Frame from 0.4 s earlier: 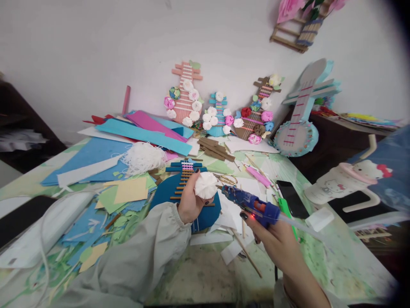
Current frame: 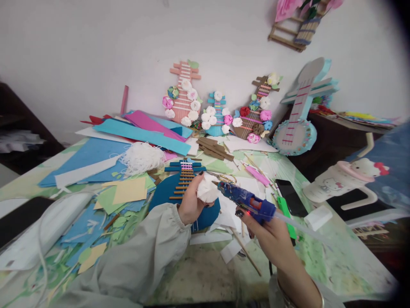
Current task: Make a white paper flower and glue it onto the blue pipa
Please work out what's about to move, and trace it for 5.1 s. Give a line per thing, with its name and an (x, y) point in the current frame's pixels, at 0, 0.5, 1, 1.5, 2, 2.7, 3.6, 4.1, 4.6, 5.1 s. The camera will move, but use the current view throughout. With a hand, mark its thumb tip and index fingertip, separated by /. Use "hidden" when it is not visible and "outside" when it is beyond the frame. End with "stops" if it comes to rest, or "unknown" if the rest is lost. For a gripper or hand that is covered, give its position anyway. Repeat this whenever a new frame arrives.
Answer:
blue hot glue gun: (250, 202) (253, 202) (255, 203) (256, 207) (254, 214) (255, 211) (251, 216) (246, 211) (249, 216) (254, 215)
right hand: (240, 211)/(240, 217) (242, 210)/(243, 218) (243, 211)/(242, 219) (244, 215)/(244, 224) (243, 223)/(243, 228) (244, 221)/(246, 230) (241, 225)/(243, 231) (236, 219)/(242, 232) (239, 224)/(240, 229) (243, 224)/(246, 234)

